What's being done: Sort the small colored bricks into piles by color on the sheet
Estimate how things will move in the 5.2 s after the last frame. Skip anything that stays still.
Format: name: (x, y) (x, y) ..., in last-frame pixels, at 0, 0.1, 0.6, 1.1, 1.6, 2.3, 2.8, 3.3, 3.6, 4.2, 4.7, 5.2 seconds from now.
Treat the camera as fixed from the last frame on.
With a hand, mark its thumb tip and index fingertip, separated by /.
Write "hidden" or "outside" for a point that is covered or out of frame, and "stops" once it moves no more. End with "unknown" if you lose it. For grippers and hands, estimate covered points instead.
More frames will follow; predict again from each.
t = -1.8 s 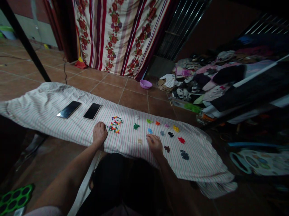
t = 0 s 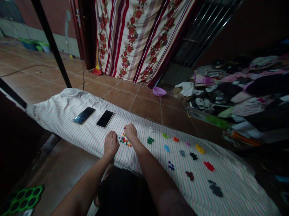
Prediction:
right hand: (126, 129)/(123, 129) (126, 128)/(124, 129) (125, 130)/(123, 129) (128, 138)/(126, 137) (141, 147)/(138, 144) (172, 166)/(168, 161) (171, 169)/(168, 161) (169, 167)/(167, 162) (169, 168)/(167, 164) (171, 170)/(168, 166) (171, 170)/(168, 166) (173, 174)/(170, 166)

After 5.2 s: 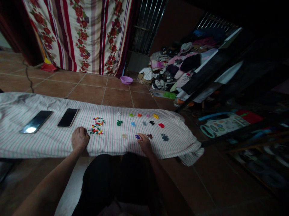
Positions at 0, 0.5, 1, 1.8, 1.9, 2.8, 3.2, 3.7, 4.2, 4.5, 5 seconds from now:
small beige brick: hidden hidden hidden hidden hidden hidden hidden (97, 125) (97, 125) (106, 124) (122, 129)
right hand: (139, 140)/(137, 135) (136, 138)/(134, 136) (137, 138)/(135, 136) (130, 134)/(127, 133) (126, 133)/(122, 132) (102, 129)/(98, 127) (98, 126)/(97, 127) (98, 124)/(98, 126) (98, 125)/(97, 125) (107, 126)/(105, 126) (124, 132)/(121, 131)

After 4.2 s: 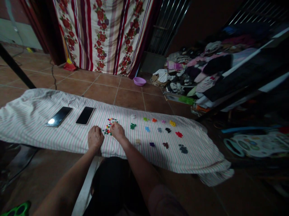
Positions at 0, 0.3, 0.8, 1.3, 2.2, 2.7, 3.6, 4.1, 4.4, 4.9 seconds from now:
small beige brick: (112, 127) (120, 127) (136, 134) (136, 137) hidden hidden hidden hidden hidden hidden
right hand: (112, 127)/(111, 127) (120, 129)/(118, 128) (137, 137)/(134, 135) (138, 139)/(135, 137) (136, 141)/(132, 139) (134, 140)/(132, 139) (123, 134)/(119, 132) (117, 127)/(113, 126) (113, 123)/(109, 123) (114, 122)/(109, 120)

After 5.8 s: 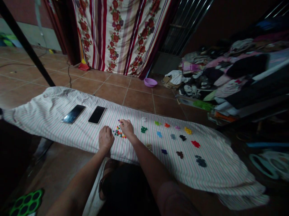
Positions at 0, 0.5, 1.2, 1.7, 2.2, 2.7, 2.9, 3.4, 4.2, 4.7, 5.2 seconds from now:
small pink brick: (119, 121) (128, 126) (161, 130) (180, 129) stops
right hand: (121, 124)/(118, 122) (130, 128)/(127, 128) (162, 131)/(159, 130) (182, 132)/(178, 128) (182, 132)/(177, 129) (180, 131)/(177, 128) (180, 131)/(177, 128) (176, 128)/(176, 126) (177, 128)/(176, 125) (181, 130)/(177, 126) (179, 131)/(177, 127)

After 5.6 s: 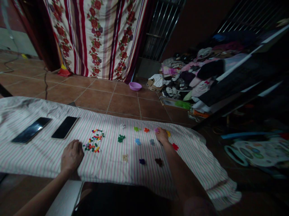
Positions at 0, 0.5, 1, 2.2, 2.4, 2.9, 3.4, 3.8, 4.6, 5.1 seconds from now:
right hand: (157, 133)/(157, 130) (155, 131)/(154, 129) (155, 132)/(154, 128) (156, 130)/(156, 128) (154, 131)/(152, 129) (137, 137)/(134, 134) (112, 142)/(108, 141) (105, 139)/(101, 135) (102, 137)/(102, 137) (103, 138)/(103, 139)

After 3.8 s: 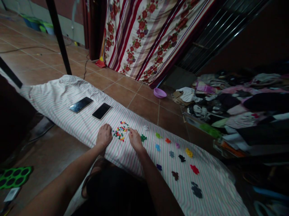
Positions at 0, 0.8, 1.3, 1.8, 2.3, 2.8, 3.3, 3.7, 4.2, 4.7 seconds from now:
small beige brick: hidden (127, 129) (129, 130) (135, 138) (143, 150) (143, 151) hidden hidden hidden hidden
right hand: (130, 134)/(127, 129) (128, 131)/(127, 130) (129, 132)/(128, 132) (137, 142)/(133, 139) (145, 153)/(141, 150) (144, 154)/(141, 150) (142, 155)/(140, 151) (143, 152)/(139, 150) (126, 140)/(123, 139) (117, 133)/(115, 134)

